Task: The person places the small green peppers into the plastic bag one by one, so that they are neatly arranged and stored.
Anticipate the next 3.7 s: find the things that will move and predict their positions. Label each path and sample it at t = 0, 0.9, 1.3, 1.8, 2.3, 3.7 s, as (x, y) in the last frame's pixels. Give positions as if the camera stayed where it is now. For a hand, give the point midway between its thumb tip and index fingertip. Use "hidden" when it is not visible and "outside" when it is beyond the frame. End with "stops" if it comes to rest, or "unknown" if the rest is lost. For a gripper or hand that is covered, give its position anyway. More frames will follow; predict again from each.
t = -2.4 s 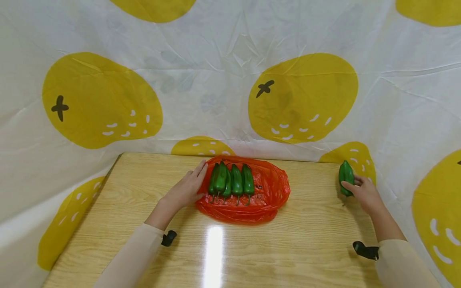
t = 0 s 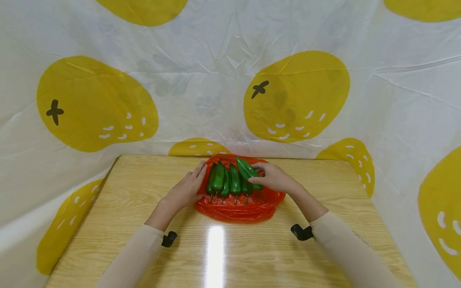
small green pepper: (249, 173) (233, 176) (232, 177) stops
left hand: (210, 181) (209, 181) (210, 181) (211, 181) (210, 181) (209, 171)
right hand: (253, 174) (237, 175) (236, 176) (235, 175) (235, 175) (254, 163)

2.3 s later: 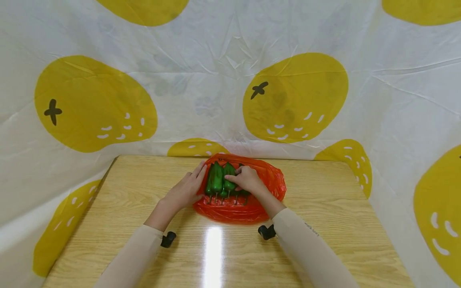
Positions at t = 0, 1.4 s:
left hand: (209, 181) (208, 171)
right hand: (234, 175) (254, 163)

